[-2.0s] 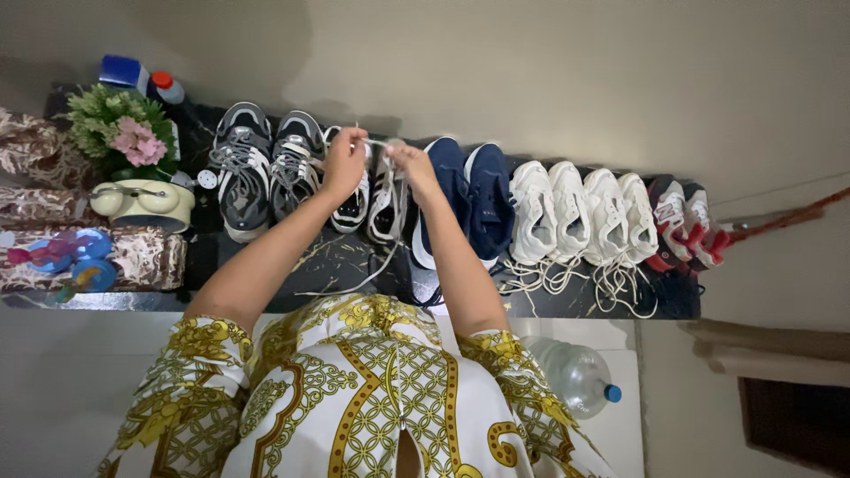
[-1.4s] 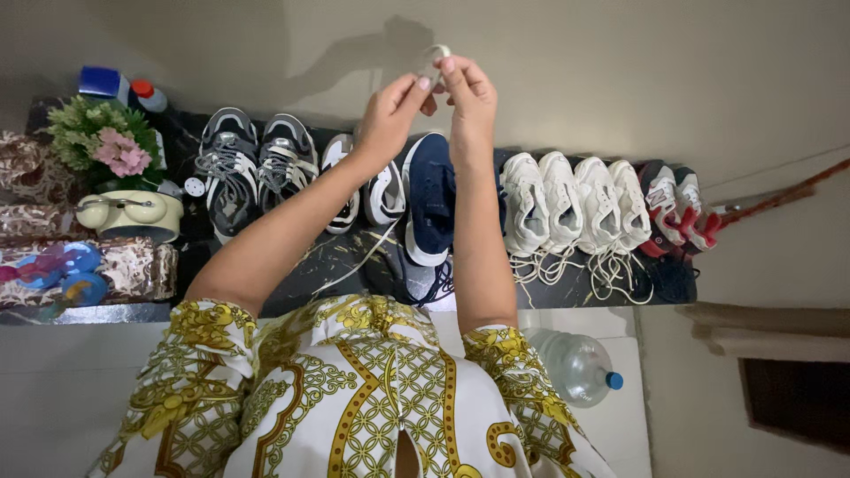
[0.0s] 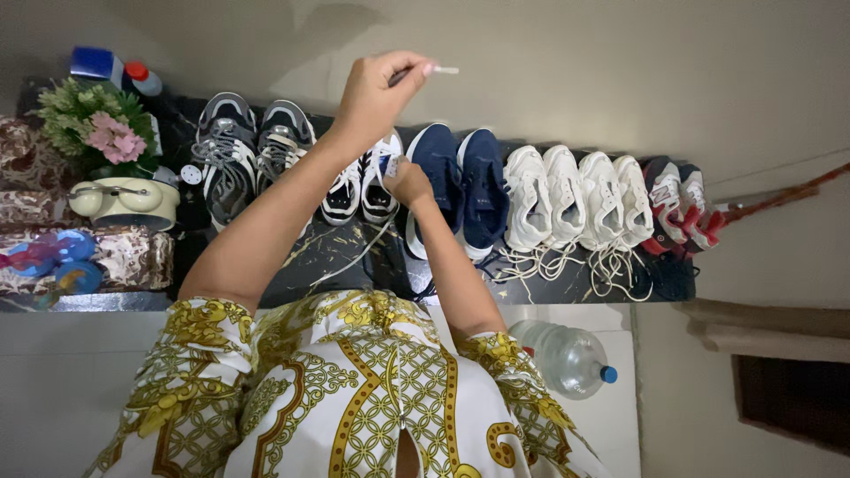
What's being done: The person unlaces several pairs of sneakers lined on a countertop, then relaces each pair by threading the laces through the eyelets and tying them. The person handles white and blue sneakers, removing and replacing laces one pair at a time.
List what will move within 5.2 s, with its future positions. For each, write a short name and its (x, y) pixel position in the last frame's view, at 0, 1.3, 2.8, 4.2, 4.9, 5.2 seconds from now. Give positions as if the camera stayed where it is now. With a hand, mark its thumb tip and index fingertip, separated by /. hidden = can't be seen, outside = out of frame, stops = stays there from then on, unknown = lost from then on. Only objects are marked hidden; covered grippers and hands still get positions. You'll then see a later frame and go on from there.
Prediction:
white sneaker with dark stripes: (380, 178) (383, 173) (383, 176) (394, 163) (367, 165) (367, 165)
white shoelace: (382, 159) (390, 196) (391, 195) (413, 149) (379, 195) (371, 164)
left hand: (428, 68)/(431, 71) (387, 160)/(381, 164) (386, 166)/(383, 169) (389, 198)/(383, 149) (386, 149)/(401, 142) (355, 167)/(345, 152)
right hand: (389, 174)/(398, 169) (403, 176)/(397, 175) (395, 178)/(395, 172) (496, 83)/(493, 84) (400, 156)/(406, 145) (393, 156)/(397, 156)

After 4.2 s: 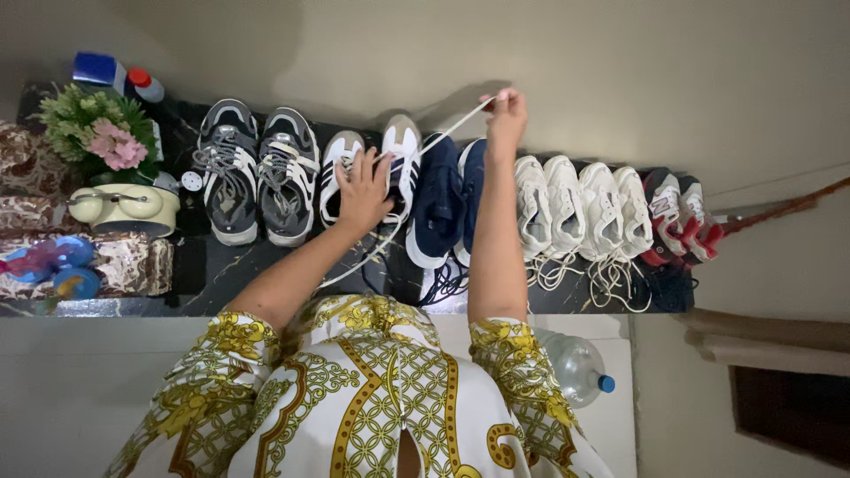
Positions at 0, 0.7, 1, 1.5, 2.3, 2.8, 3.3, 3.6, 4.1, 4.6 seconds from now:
white sneaker with dark stripes: (398, 169) (372, 170) (372, 170) (372, 170) (372, 170) (386, 176) (388, 179) (391, 182) (390, 186) (392, 192)
white shoelace: (416, 154) (381, 199) (374, 168) (373, 164) (373, 167) (387, 160) (386, 163) (389, 166) stops
left hand: (392, 202)/(387, 154) (390, 155)/(405, 148) (358, 171)/(348, 156) (344, 175)/(336, 138) (353, 152)/(350, 153) (333, 127)/(329, 105) (380, 181)/(371, 178) (384, 189)/(374, 187) (380, 174)/(371, 174) (346, 134)/(336, 128)
right hand: (500, 92)/(497, 92) (403, 161)/(409, 150) (396, 161)/(400, 160) (414, 141)/(417, 141) (440, 129)/(436, 108) (399, 161)/(400, 164) (391, 172)/(393, 172) (395, 177)/(393, 176) (389, 178)/(390, 175) (401, 194)/(405, 163)

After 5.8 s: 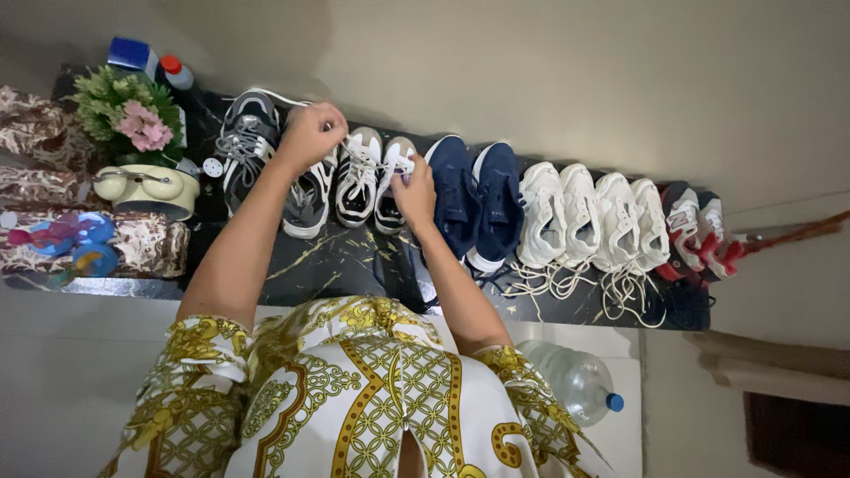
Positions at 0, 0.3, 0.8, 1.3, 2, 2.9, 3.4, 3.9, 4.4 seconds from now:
white shoelace: (390, 163) (382, 162) (372, 165) (365, 168) (362, 122) (384, 160) (392, 137) (386, 137) (385, 118)
left hand: (341, 128)/(340, 131) (358, 125)/(351, 142) (352, 145)/(343, 164) (349, 141)/(339, 143) outside (367, 106)/(372, 104) (365, 161)/(373, 154) (368, 121)/(362, 135) (365, 27)/(392, 56)
right hand: (398, 176)/(410, 157) (379, 175)/(383, 160) (374, 169)/(379, 170) (369, 174)/(374, 178) (370, 173)/(371, 172) (386, 142)/(382, 150) (406, 93)/(394, 96) (410, 103)/(386, 119) (410, 112)/(410, 104)

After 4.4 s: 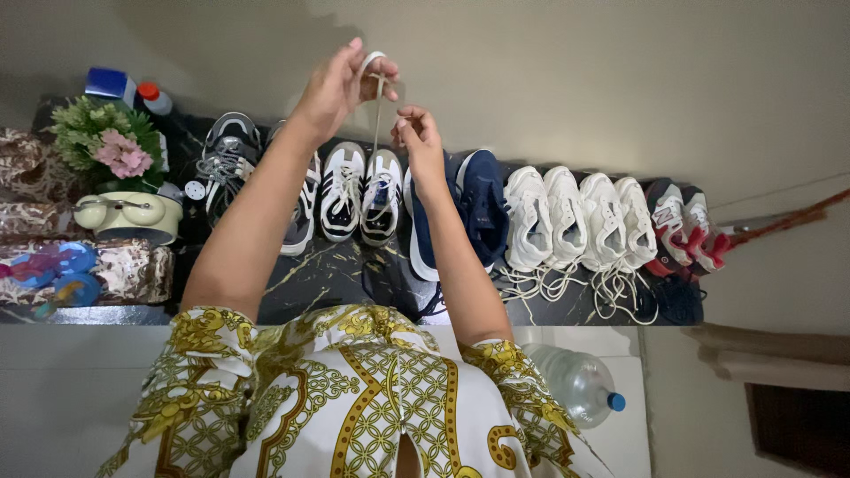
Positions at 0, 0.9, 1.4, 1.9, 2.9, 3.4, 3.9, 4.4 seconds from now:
white sneaker with dark stripes: (381, 197) (381, 194) (378, 195) (380, 190) (377, 188) (386, 181) (392, 207) (386, 214)
white shoelace: (377, 127) (381, 173) (379, 183) (388, 182) (390, 188) (394, 176) (399, 184) (400, 182)
left hand: (354, 41)/(381, 68) (399, 94)/(412, 86) (401, 148)/(396, 149) (386, 183)/(383, 183) (388, 183)/(384, 185) (376, 172)/(385, 157) (387, 180)/(392, 177) (387, 204)/(400, 183)
right hand: (402, 121)/(401, 114) (401, 176)/(399, 168) (391, 196)/(396, 190) (399, 188)/(400, 191) (399, 180)/(394, 184) (411, 175)/(409, 176) (424, 164)/(423, 165) (417, 164)/(416, 165)

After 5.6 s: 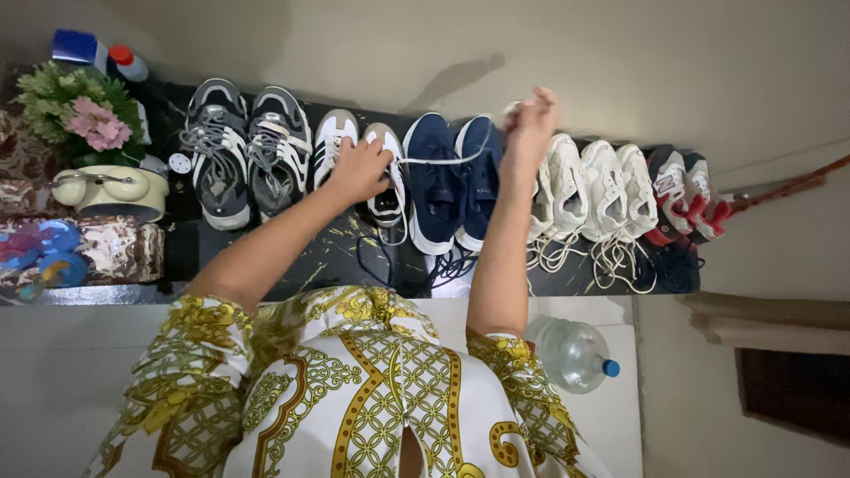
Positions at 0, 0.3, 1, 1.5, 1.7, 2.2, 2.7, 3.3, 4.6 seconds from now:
white shoelace: (418, 161) (404, 160) (388, 145) (382, 152) (380, 154) (380, 153) (378, 155) (382, 152) (376, 146)
left hand: (383, 182)/(382, 165) (383, 153)/(378, 148) (380, 162)/(367, 146) (369, 169)/(362, 168) (367, 169)/(362, 170) (370, 169)/(366, 166) (364, 155)/(359, 150) (317, 86)/(311, 70) (340, 103)/(334, 106)
right hand: (531, 96)/(537, 88) (446, 121)/(443, 115) (407, 142)/(399, 130) (387, 165)/(388, 161) (383, 166)/(387, 166) (380, 165)/(383, 166) (385, 181)/(391, 153) (395, 181)/(410, 146) (371, 157)/(376, 154)

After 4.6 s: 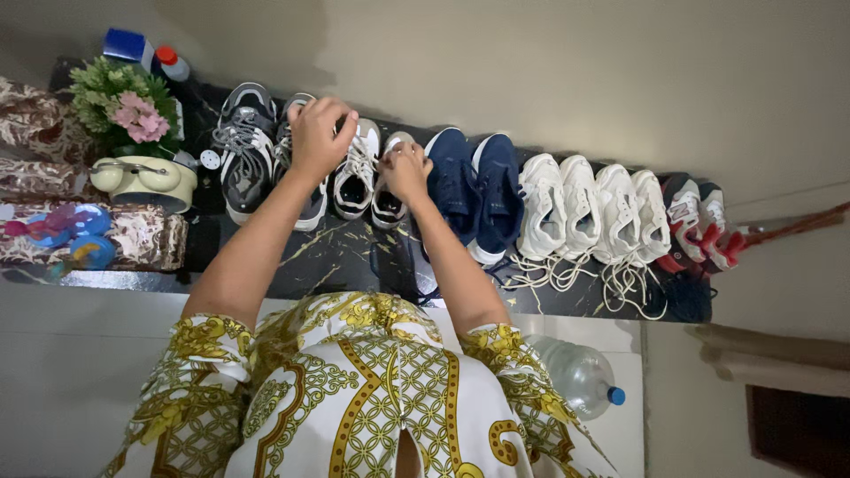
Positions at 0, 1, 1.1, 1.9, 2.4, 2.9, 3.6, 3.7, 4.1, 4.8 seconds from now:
left hand: (355, 116)/(349, 119) (444, 114)/(432, 135) (444, 101)/(436, 121) (394, 167)/(391, 167) (391, 178)/(385, 181) (390, 180)/(387, 183) stops
right hand: (382, 168)/(386, 164) (457, 90)/(442, 88) (456, 92)/(441, 86) (388, 185)/(403, 173) (401, 178)/(401, 176) (398, 177)/(399, 177) (402, 180)/(400, 178) (400, 180)/(400, 179) (400, 181)/(401, 180) (408, 176)/(411, 173)

